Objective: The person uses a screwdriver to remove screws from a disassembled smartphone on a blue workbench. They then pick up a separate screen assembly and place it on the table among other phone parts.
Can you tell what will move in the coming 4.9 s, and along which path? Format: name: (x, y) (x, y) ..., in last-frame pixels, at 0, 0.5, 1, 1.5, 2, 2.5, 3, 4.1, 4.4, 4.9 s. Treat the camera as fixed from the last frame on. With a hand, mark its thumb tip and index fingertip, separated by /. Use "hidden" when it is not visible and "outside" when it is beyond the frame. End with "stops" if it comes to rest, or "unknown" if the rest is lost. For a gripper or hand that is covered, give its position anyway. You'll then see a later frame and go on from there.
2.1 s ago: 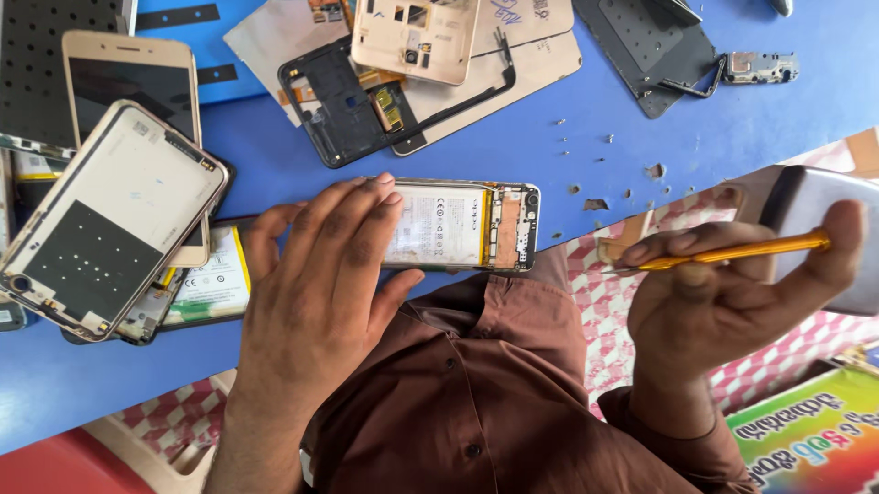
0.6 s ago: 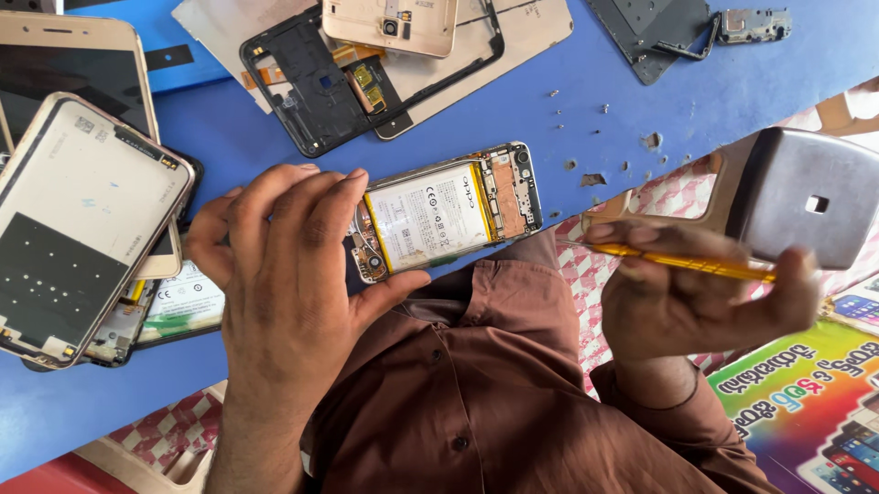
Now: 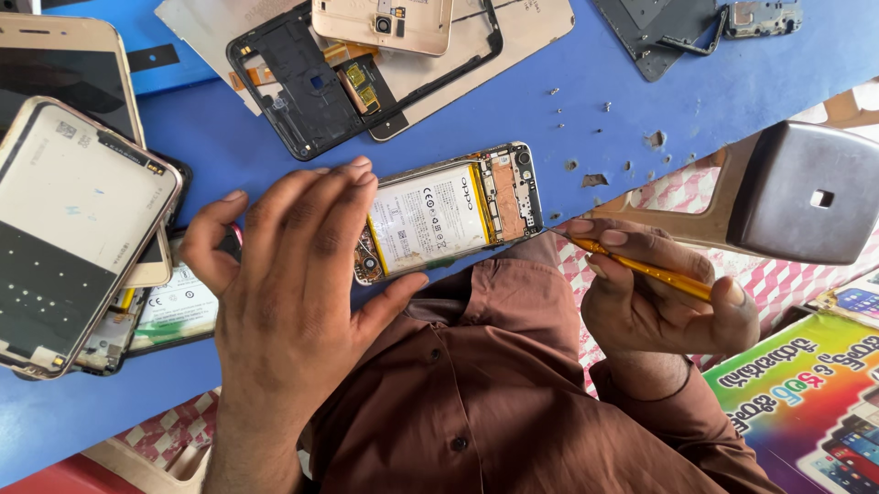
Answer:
orange precision screwdriver: (643, 268) (643, 239) (636, 215) (641, 196) (640, 203) (679, 186) (656, 156) (641, 164) (679, 142) (674, 250)
opened Oppo phone with exposed battery: (438, 214) (442, 208) (443, 212) (442, 205) (442, 206) (445, 209) (457, 196) (446, 196) (441, 201) (443, 210)
left hand: (427, 281)/(361, 184) (423, 273)/(379, 190) (421, 270)/(383, 199) (417, 274)/(389, 206) (417, 274)/(396, 208) (424, 283)/(392, 194) (480, 256)/(449, 174) (469, 250)/(436, 177) (459, 259)/(433, 176) (462, 271)/(433, 186)
right hand: (607, 251)/(725, 276) (625, 231)/(745, 229) (614, 216)/(721, 182) (617, 192)/(705, 156) (622, 202)/(708, 172) (655, 174)/(759, 153) (621, 149)/(735, 118) (601, 154)/(710, 126) (679, 138)/(751, 87) (648, 232)/(760, 242)

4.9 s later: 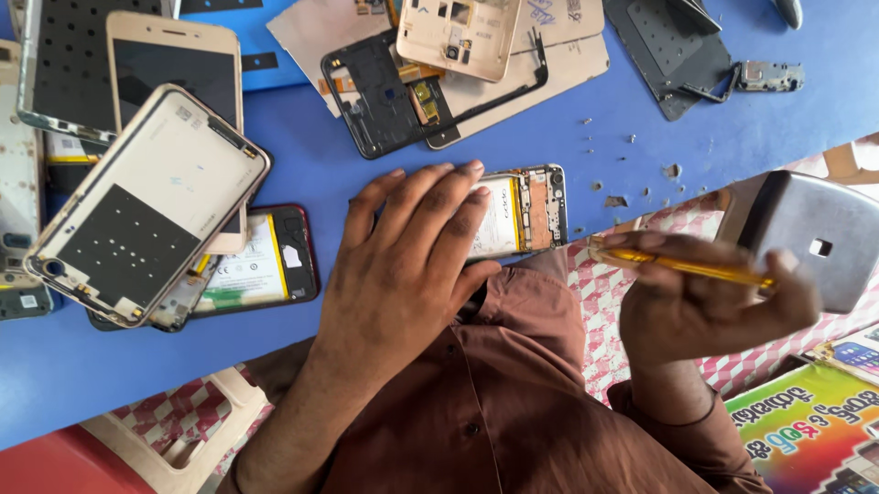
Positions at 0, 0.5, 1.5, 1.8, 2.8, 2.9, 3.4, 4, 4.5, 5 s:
orange precision screwdriver: (684, 266) (605, 307) (590, 276) (587, 271) (562, 304) (564, 305) (687, 246) (652, 247) (652, 241) (651, 239)
opened Oppo phone with exposed battery: (481, 214) (481, 222) (464, 218) (462, 218) (463, 216) (465, 215) (475, 212) (488, 213) stops
right hand: (660, 249)/(761, 261) (580, 293)/(664, 328) (564, 266)/(639, 265) (563, 265)/(644, 260) (545, 297)/(596, 333) (549, 299)/(597, 332) (673, 232)/(748, 251) (642, 237)/(705, 247) (642, 229)/(696, 229) (642, 217)/(694, 229)

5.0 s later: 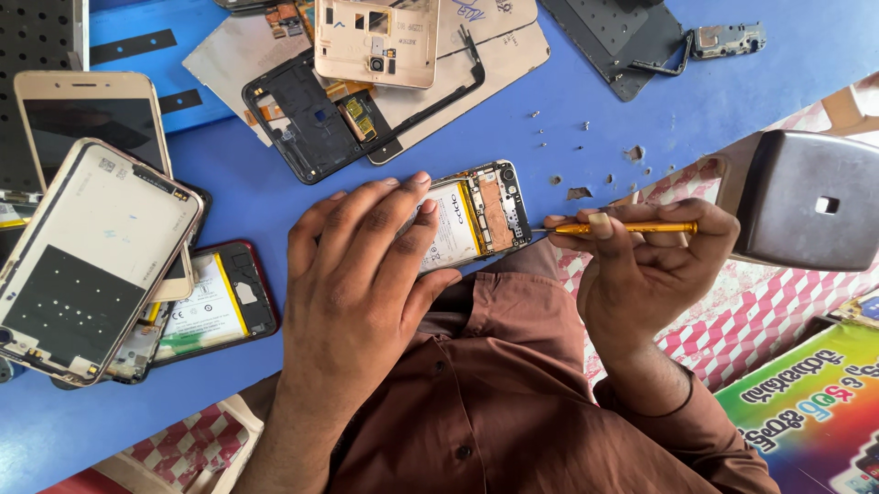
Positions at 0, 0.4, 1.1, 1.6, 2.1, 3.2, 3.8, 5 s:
orange precision screwdriver: (618, 229) (611, 220) (651, 234) (617, 250) (609, 240) (582, 222) (584, 240) (584, 248)
left hand: (457, 278)/(428, 211) (455, 279)/(426, 214) (455, 283)/(418, 206) (449, 282)/(420, 215) (445, 282)/(415, 215) (443, 285)/(417, 225) (446, 282)/(421, 224) (439, 276)/(423, 224)
right hand: (606, 207)/(661, 214) (608, 201)/(652, 198) (635, 223)/(713, 215) (592, 244)/(680, 228) (589, 232)/(716, 212) (569, 220)/(608, 185) (579, 229)/(594, 224) (564, 222)/(582, 227)

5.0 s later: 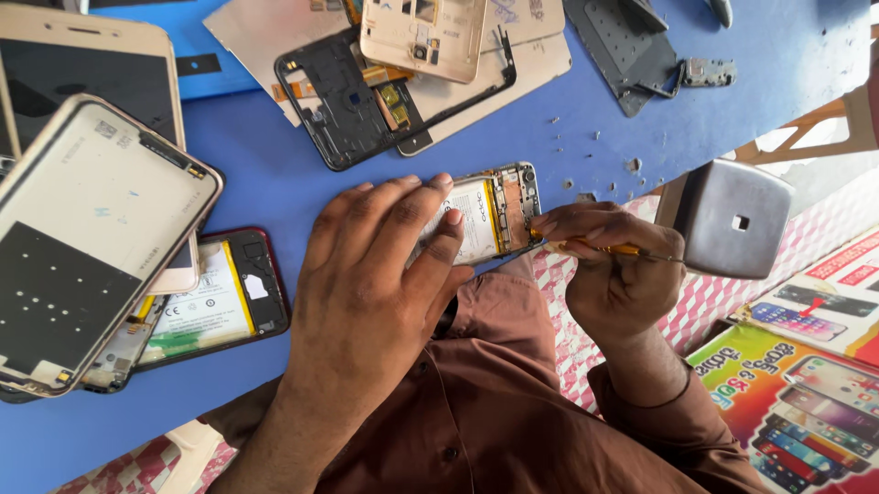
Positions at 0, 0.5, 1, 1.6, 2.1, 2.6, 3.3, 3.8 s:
orange precision screwdriver: (607, 247) (609, 239) (739, 204) (695, 258) (504, 328) (511, 346) (544, 325) (554, 320)
opened Oppo phone with exposed battery: (453, 220) (454, 221) (456, 227) (435, 242) (423, 244) (434, 242) (440, 237) (443, 237)
left hand: (465, 272)/(454, 218) (462, 269)/(452, 215) (463, 288)/(447, 206) (403, 319)/(343, 243) (401, 311)/(337, 237) (406, 307)/(349, 244) (407, 306)/(353, 238) (411, 306)/(354, 238)
right hand: (586, 222)/(607, 227) (590, 227)/(613, 226) (771, 209)/(792, 165) (745, 237)/(689, 249) (458, 313)/(482, 298) (477, 304)/(487, 311) (506, 297)/(523, 293) (523, 296)/(538, 285)

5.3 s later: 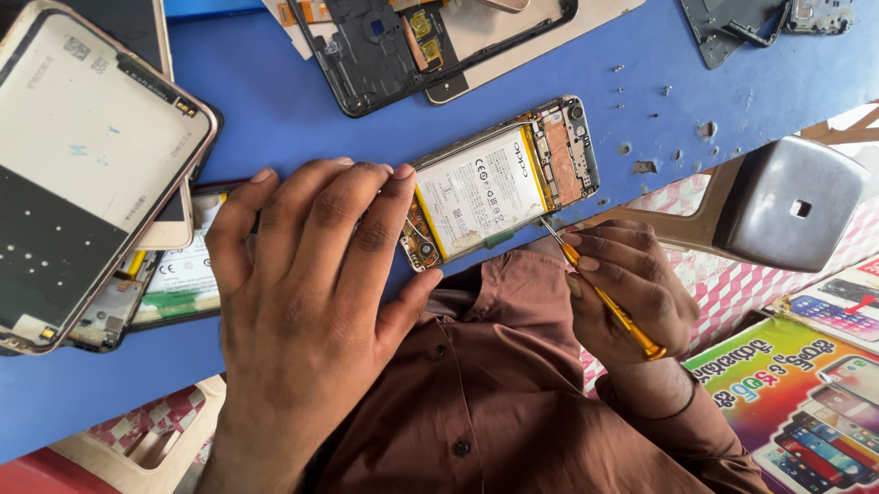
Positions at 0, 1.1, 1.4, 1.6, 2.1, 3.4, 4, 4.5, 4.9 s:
orange precision screwdriver: (604, 294) (610, 297) (591, 294) (605, 293) (644, 263) (523, 356) (542, 321) (554, 257) (530, 323)
opened Oppo phone with exposed battery: (493, 185) (481, 178) (484, 182) (488, 182) (491, 184) (470, 192) (462, 191) (456, 195) (449, 195)
left hand: (436, 277)/(398, 179) (442, 275)/(406, 168) (441, 278)/(404, 168) (444, 273)/(408, 162) (444, 268)/(409, 170) (434, 279)/(389, 177) (415, 262)/(388, 194) (415, 285)/(382, 198) (393, 244)/(382, 192)
right hand: (568, 262)/(597, 254) (567, 251)/(593, 252) (562, 257)/(579, 265) (574, 263)/(591, 261) (600, 229)/(618, 230) (463, 307)/(487, 301) (490, 279)/(501, 275) (488, 257)/(493, 246) (462, 295)/(483, 272)

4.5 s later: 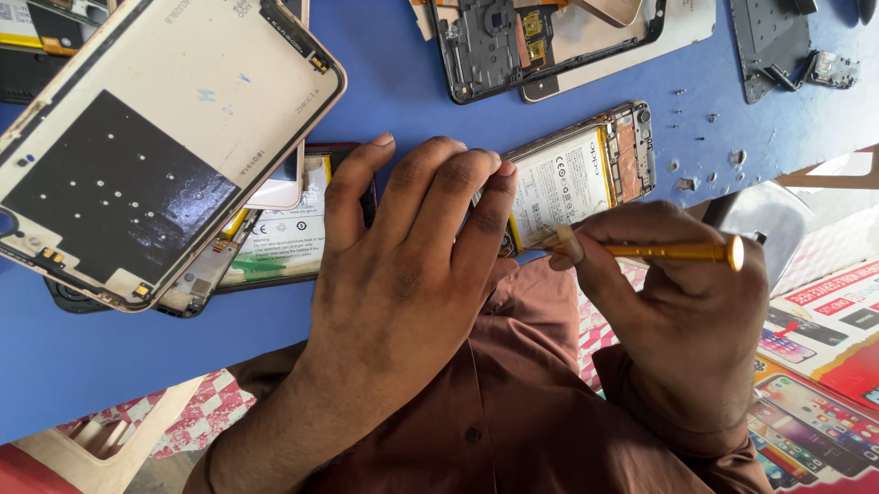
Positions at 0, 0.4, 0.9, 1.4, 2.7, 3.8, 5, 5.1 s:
orange precision screwdriver: (646, 251) (636, 309) (564, 357) (518, 350) (867, 223) outside hidden hidden
opened Oppo phone with exposed battery: (566, 182) (557, 180) (578, 174) (599, 174) (651, 186) (704, 176) (660, 179) (660, 179)
left hand: (503, 268)/(491, 178) (489, 225)/(491, 172) (511, 268)/(511, 166) (516, 271)/(514, 180) (521, 263)/(542, 155) (559, 242)/(564, 139) (417, 255)/(417, 210) (389, 274)/(391, 244)
right hand: (573, 246)/(582, 236) (558, 280)/(587, 259) (518, 316)/(544, 305) (467, 331)/(496, 316) (873, 233)/(862, 173) outside (844, 117)/(816, 90) (847, 119)/(820, 90)

